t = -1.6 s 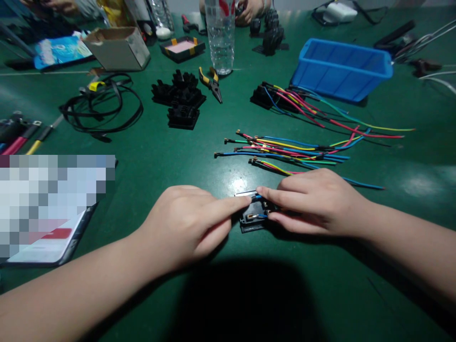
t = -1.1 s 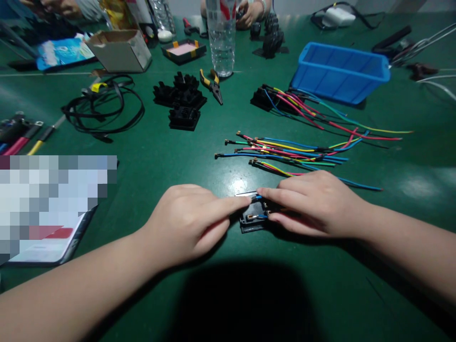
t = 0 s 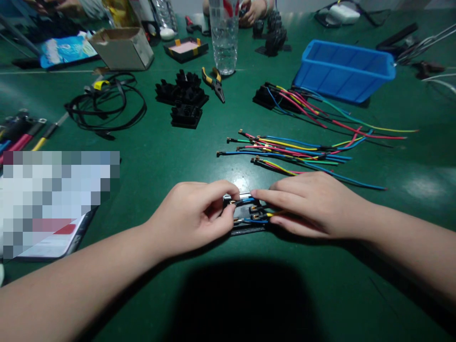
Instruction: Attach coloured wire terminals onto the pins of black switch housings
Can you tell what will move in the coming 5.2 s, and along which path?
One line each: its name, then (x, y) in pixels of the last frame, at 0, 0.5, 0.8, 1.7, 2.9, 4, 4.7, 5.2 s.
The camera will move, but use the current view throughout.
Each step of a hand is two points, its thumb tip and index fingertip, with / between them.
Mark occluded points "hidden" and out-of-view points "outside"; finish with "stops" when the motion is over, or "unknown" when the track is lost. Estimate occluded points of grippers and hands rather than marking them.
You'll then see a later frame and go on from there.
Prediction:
left hand: (233, 209)/(237, 205) (237, 209)/(235, 209) (241, 209)/(237, 209) (239, 209)/(233, 211) (239, 200)/(232, 212) stops
right hand: (273, 219)/(252, 198) (272, 217)/(254, 199) (272, 217)/(253, 199) (271, 219)/(259, 204) (271, 220)/(259, 205) (274, 213)/(279, 215) (277, 214)/(284, 217) (276, 215)/(285, 217)

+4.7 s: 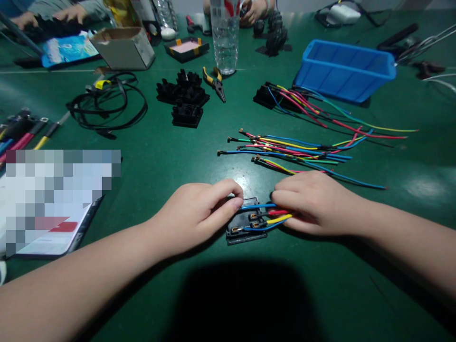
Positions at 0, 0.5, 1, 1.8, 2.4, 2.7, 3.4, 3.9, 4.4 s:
left hand: (240, 202)/(239, 205) (240, 202)/(239, 203) (241, 202)/(240, 206) (241, 202)/(239, 205) (255, 228)/(241, 208) stops
right hand: (277, 213)/(285, 215) (277, 213)/(286, 216) (278, 221)/(287, 217) (273, 225)/(287, 218) (273, 225)/(287, 219) (274, 226)/(287, 218) (273, 229)/(287, 219) (273, 233)/(286, 219) (269, 229)/(284, 216)

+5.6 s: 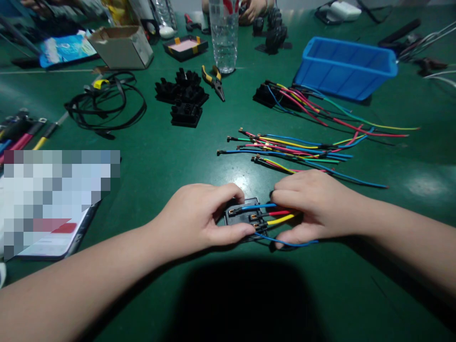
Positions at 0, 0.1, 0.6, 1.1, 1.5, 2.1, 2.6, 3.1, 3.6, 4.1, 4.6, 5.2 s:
right hand: (273, 243)/(287, 217) (273, 242)/(288, 218) (274, 229)/(288, 219) (274, 235)/(287, 216) (271, 239)/(286, 215) (272, 234)/(288, 217) (279, 211)/(287, 208) (283, 170)/(283, 164) (281, 171)/(282, 170) (280, 172)/(283, 172) (279, 175)/(279, 173) (280, 175)/(269, 168)

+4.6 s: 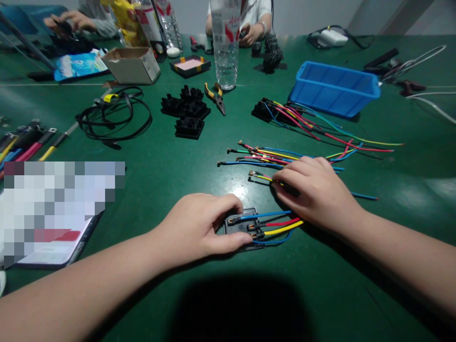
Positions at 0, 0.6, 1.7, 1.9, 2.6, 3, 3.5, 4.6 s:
right hand: (275, 186)/(275, 184) (276, 186)/(267, 179) stops

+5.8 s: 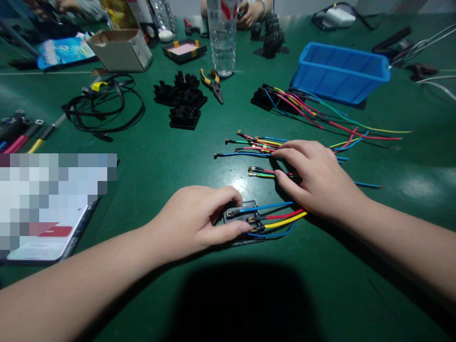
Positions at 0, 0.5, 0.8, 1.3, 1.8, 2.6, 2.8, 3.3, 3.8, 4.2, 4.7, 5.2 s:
black switch housing with coloured wires: (243, 221) (243, 224) (242, 225) (242, 224) (242, 222) (241, 226) (241, 222) (238, 217) (236, 191) (234, 191) (235, 189) (229, 185)
left hand: (249, 223)/(238, 212) (239, 205)/(237, 212) (239, 203)/(237, 213) (242, 202)/(238, 211) (250, 220)/(241, 212) (243, 206)/(238, 213) (255, 237)/(239, 212) (254, 230)/(245, 202) (242, 206)/(243, 179) (243, 207)/(242, 181) (242, 203)/(241, 180) (230, 185)/(231, 180)
right hand: (277, 173)/(272, 158) (280, 179)/(269, 166) (274, 245)/(248, 217) (278, 233)/(249, 225) (279, 232)/(248, 226) (279, 241)/(246, 234) (276, 235)/(244, 227) (265, 228)/(251, 185) (257, 204)/(259, 177) (253, 210)/(271, 200) (258, 204)/(270, 198) (261, 200)/(278, 198)

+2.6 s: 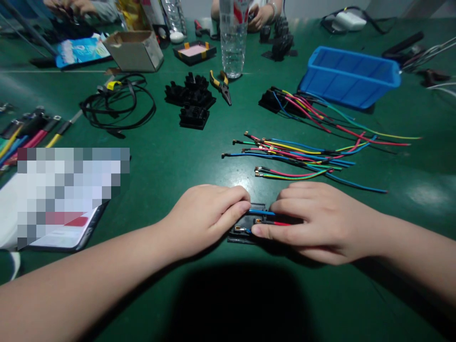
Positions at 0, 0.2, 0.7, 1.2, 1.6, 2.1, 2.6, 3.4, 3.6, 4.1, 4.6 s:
black switch housing with coloured wires: (248, 223) (248, 219) (247, 211) (245, 187) (244, 187) (244, 186) (239, 182) (243, 169) (270, 129) (275, 117) (279, 106)
left hand: (250, 205)/(244, 211) (262, 234)/(245, 211) (261, 228)/(252, 201) (250, 204)/(251, 178) (251, 205)/(250, 180) (250, 202)/(249, 179) (238, 184)/(239, 179) (234, 176)/(228, 156) (232, 180)/(232, 159) (237, 191)/(245, 180) (241, 200)/(245, 206)
right hand: (284, 240)/(252, 232) (281, 234)/(251, 225) (271, 227)/(259, 185) (263, 203)/(266, 178) (259, 209)/(277, 200) (264, 204)/(275, 198) (267, 200)/(283, 199) (281, 181)/(290, 185) (297, 142)/(307, 149) unknown

